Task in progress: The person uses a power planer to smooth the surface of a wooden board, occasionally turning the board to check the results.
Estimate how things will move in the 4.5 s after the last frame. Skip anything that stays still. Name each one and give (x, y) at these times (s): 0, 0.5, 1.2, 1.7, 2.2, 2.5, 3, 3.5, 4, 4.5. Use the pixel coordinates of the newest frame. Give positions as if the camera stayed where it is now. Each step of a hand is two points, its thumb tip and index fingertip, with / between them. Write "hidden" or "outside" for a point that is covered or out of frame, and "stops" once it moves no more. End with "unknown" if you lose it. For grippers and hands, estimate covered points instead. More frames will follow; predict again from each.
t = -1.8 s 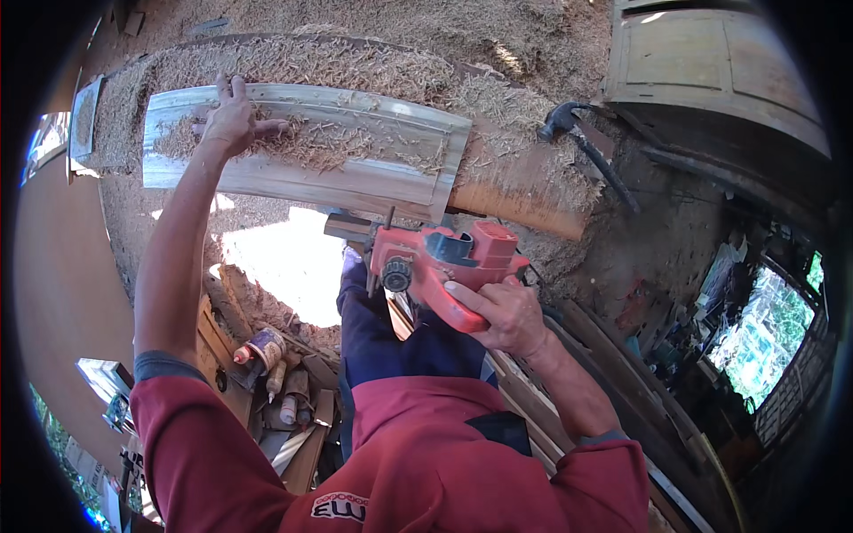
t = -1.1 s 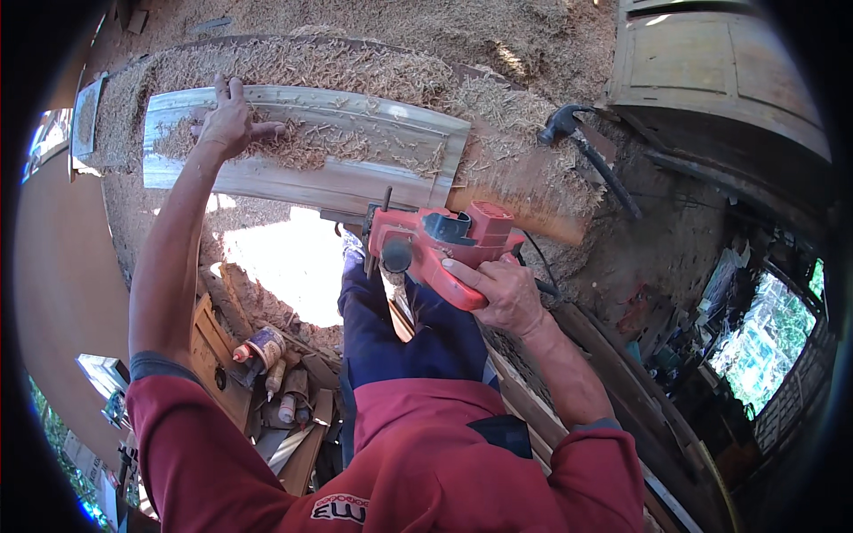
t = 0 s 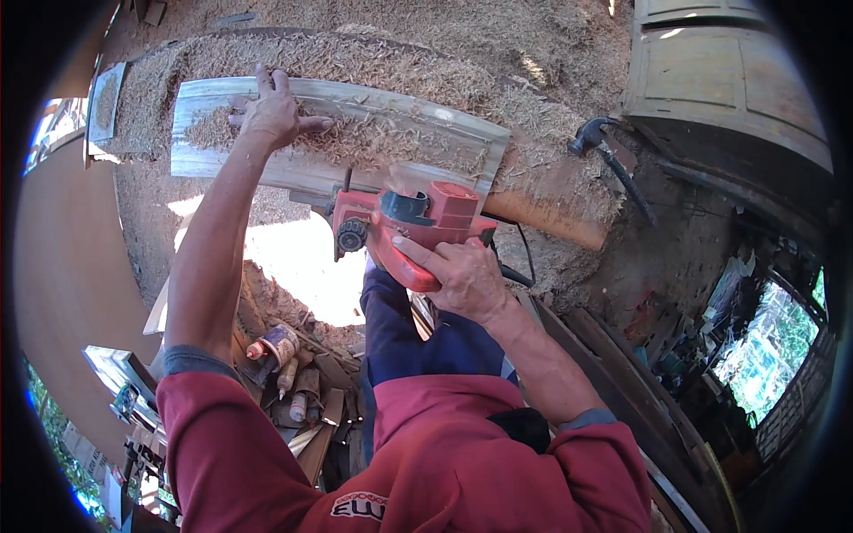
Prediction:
red electric power planer: (404, 225) (342, 208) (247, 194) (216, 188) (188, 188) (173, 188) (259, 241) (446, 287) (523, 308) (512, 291)
pale wooden board: (343, 137) (340, 134) (336, 140) (331, 141) (335, 142) (337, 145) (340, 143) (339, 134) (320, 109) (349, 77)
left hand: (325, 120)/(278, 69) (328, 116)/(282, 70) (343, 126)/(288, 73) (344, 128)/(285, 77) (344, 127)/(286, 75) (344, 127)/(287, 78) (334, 119)/(290, 71) (278, 186)/(287, 193) (326, 121)/(338, 142) (343, 59)/(346, 89)
right hand: (426, 281)/(400, 241) (359, 264)/(328, 220) (270, 252)/(269, 227) (201, 240)/(191, 198) (174, 229)/(161, 196) (160, 229)/(153, 196) (210, 286)/(204, 249) (426, 332)/(424, 296) (519, 339)/(529, 293) (505, 331)/(517, 304)

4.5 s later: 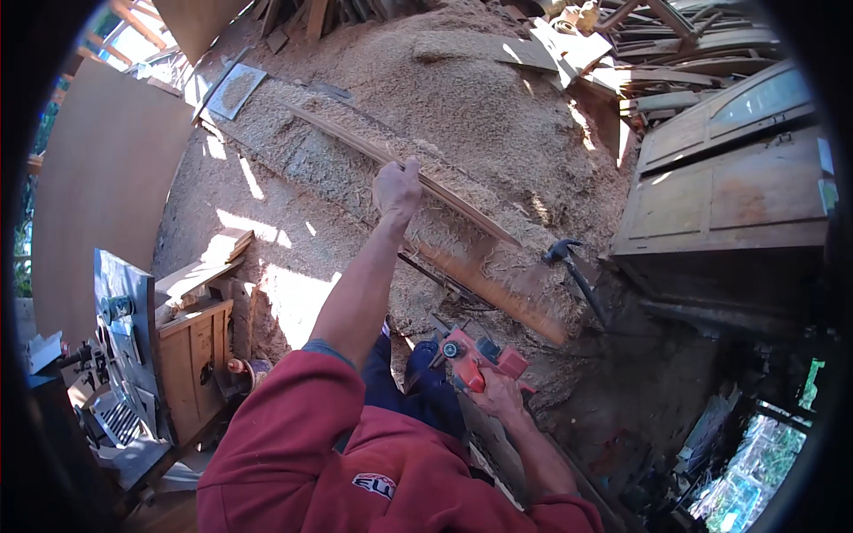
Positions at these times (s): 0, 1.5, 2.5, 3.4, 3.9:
red electric power planer: (480, 360) (482, 368) (491, 378) (476, 355) (471, 318)
pale wooden board: (411, 173) (389, 191) (394, 207) stops
left hand: (414, 159)/(408, 179) (406, 224)/(396, 226) (439, 267)/(438, 272) (385, 183)/(366, 143) (388, 191)/(368, 149)
right hand: (468, 391)/(482, 373) (478, 377)/(483, 364) (484, 406)/(496, 391) (482, 394)/(492, 379) (479, 356)/(484, 325)

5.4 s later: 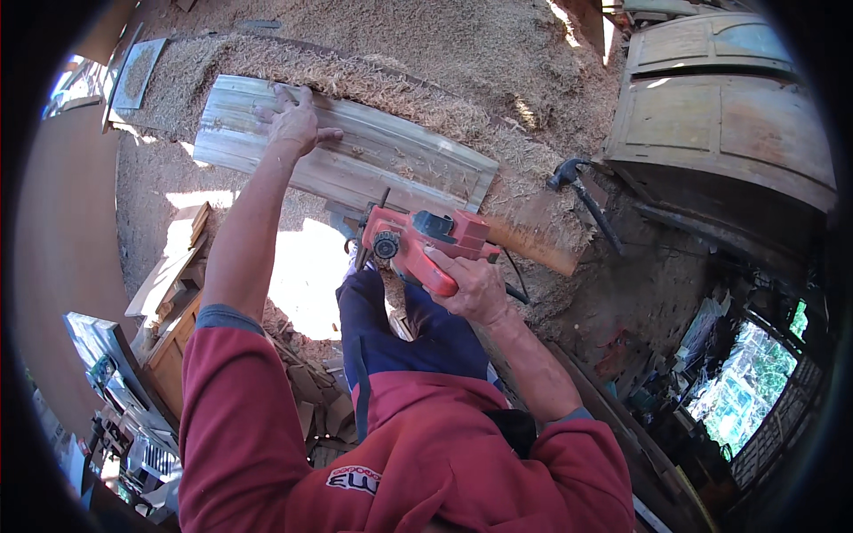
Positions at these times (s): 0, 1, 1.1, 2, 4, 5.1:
red electric power planer: (424, 244) (364, 220) (353, 215) (406, 234) (246, 186) (224, 171)
pale wooden board: (346, 148) (347, 154) (343, 155) (343, 155) (329, 150) (338, 152)
right hand: (433, 287)/(429, 249) (357, 260)/(349, 224) (344, 257)/(336, 221) (403, 278)/(397, 241) (258, 239)/(261, 214) (208, 218)/(209, 185)

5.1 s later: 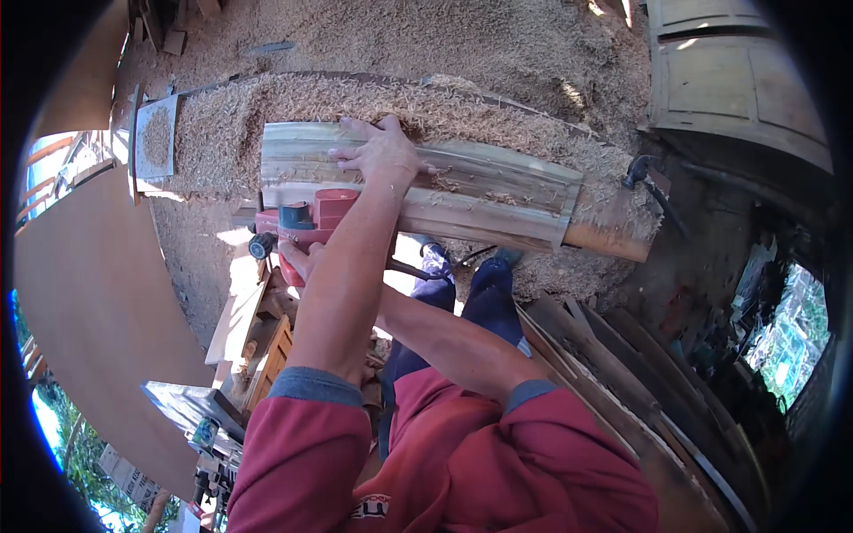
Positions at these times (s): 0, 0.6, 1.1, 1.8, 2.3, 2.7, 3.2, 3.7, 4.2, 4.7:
red electric power planer: (307, 227) (492, 253) (559, 268) (544, 265) (512, 259) (461, 253) (410, 236) (324, 235) (286, 227) (254, 231)
left hand: (427, 165)/(382, 122) (411, 172)/(361, 122) (403, 170)/(355, 123) (405, 169)/(356, 123) (413, 170)/(365, 124) (416, 165)/(374, 127) (429, 167)/(381, 122) stops
right hand: (303, 278)/(295, 245) (486, 298)/(477, 267) (572, 307)/(566, 279) (557, 306)/(550, 277) (519, 302)/(510, 273) (462, 299)/(448, 266) (403, 295)/(388, 257) (337, 273)/(341, 258) (279, 281)/(269, 243) (257, 286)/(254, 254)

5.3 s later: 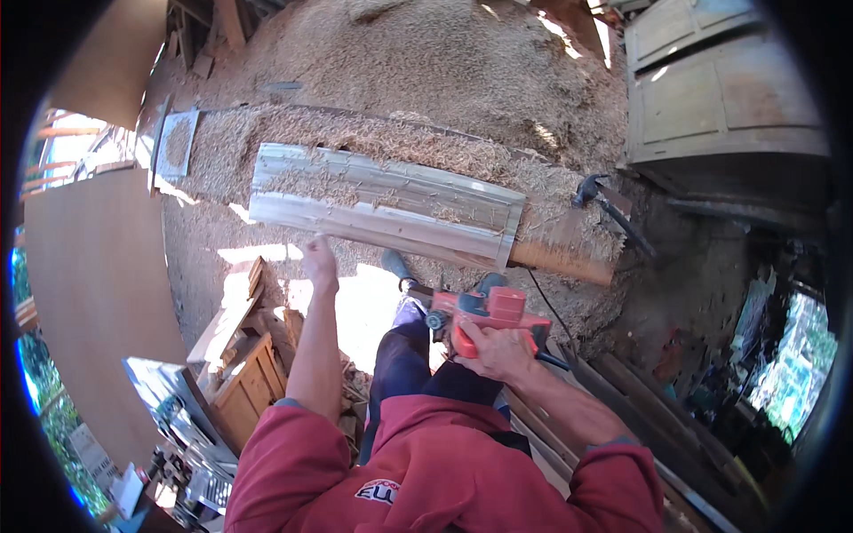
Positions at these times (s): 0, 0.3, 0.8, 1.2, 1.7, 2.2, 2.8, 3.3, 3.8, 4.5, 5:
red electric power planer: (482, 317) (550, 340) (558, 333) (551, 330) (560, 338) (561, 340) (571, 333) (575, 342) (573, 350) (558, 332) (551, 304)
pale wooden board: (386, 203) (385, 202) (396, 159) (400, 154) (407, 160) (423, 142) (409, 173) (426, 220) (431, 203) (440, 211) (437, 213)
left hand: (334, 226)/(333, 234) (363, 228)/(376, 234) (381, 144)/(389, 168) (381, 131)/(389, 157) (431, 154)/(416, 143) (388, 105)/(377, 118) (335, 194)/(350, 185) (368, 232)/(379, 230) (394, 203)/(389, 205) (390, 190)/(344, 175) unknown
right hand: (461, 363)/(466, 320) (541, 372)/(549, 336) (554, 362)/(568, 328) (545, 364)/(556, 326) (549, 369)/(563, 332) (553, 367)/(567, 333) (570, 366)/(581, 336) (576, 375)/(584, 353) (571, 382)/(581, 361) (572, 367)/(580, 357) (567, 341)/(564, 312)

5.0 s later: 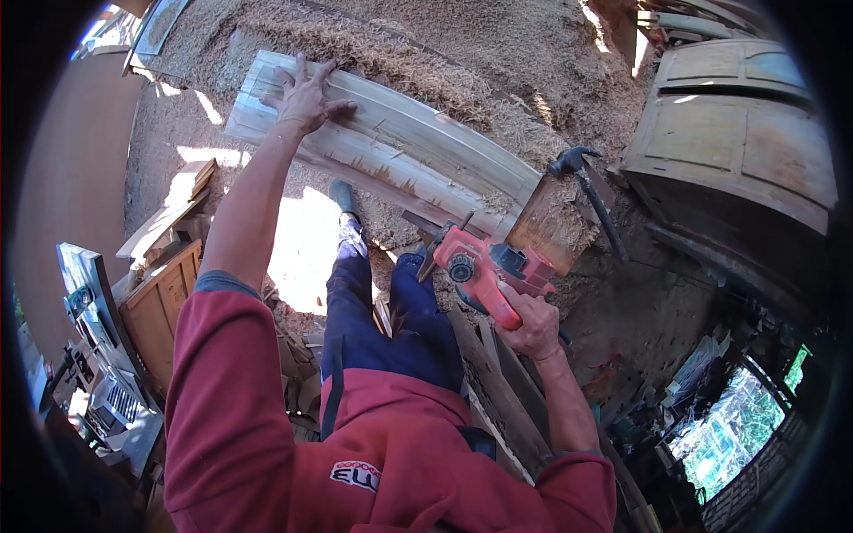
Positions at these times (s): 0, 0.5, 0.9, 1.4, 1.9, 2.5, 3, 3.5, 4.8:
red electric power planer: (488, 270) (473, 260) (435, 241) (365, 203) (271, 171) (316, 171) (425, 235) (470, 265) (246, 152)
pale wooden board: (385, 136) (381, 138) (377, 140) (372, 135) (362, 135) (371, 132) (382, 138) (378, 138) (367, 133)
right hand: (496, 320)/(500, 284) (486, 311)/(487, 275) (449, 293)/(446, 252) (373, 256)/(365, 211) (289, 225)/(286, 200) (289, 223)/(285, 188) (433, 289)/(425, 244) (480, 314)/(479, 277) (243, 204)/(239, 162)

